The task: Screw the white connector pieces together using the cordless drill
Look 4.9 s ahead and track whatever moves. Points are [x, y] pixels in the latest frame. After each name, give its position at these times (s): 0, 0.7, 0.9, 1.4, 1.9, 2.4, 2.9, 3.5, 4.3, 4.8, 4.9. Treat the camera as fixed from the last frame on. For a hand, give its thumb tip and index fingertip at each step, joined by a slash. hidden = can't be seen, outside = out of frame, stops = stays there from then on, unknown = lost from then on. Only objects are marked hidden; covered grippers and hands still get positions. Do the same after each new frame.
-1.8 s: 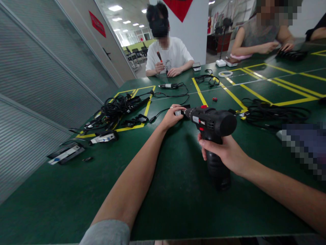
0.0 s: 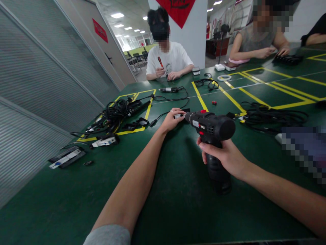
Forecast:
right hand: [199, 145]/[198, 143] [196, 146]/[197, 148] [197, 146]/[198, 147] [200, 146]/[200, 148] [198, 148]/[197, 153] [197, 156]/[195, 146] [199, 155]/[201, 149] [200, 154]/[200, 147] [201, 154]/[202, 149] stops

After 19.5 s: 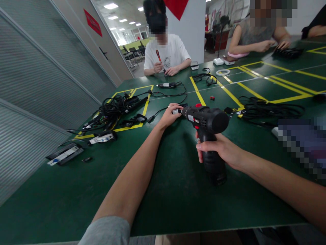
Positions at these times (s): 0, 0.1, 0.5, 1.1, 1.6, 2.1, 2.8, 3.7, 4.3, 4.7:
right hand: [197, 146]/[198, 142] [196, 146]/[198, 142] [197, 146]/[199, 142] [196, 146]/[198, 142] [197, 146]/[198, 141] [196, 146]/[197, 142] [197, 145]/[197, 140] [197, 145]/[196, 140] [197, 146]/[193, 136] [197, 146]/[196, 140]

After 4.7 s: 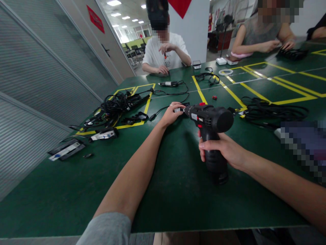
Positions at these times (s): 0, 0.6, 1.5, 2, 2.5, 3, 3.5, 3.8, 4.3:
right hand: [199, 145]/[198, 139] [199, 145]/[199, 139] [199, 145]/[198, 139] [199, 145]/[199, 139] [199, 145]/[200, 139] [200, 142]/[200, 134] [203, 138]/[203, 137] [202, 137]/[203, 137] [199, 137]/[200, 135]

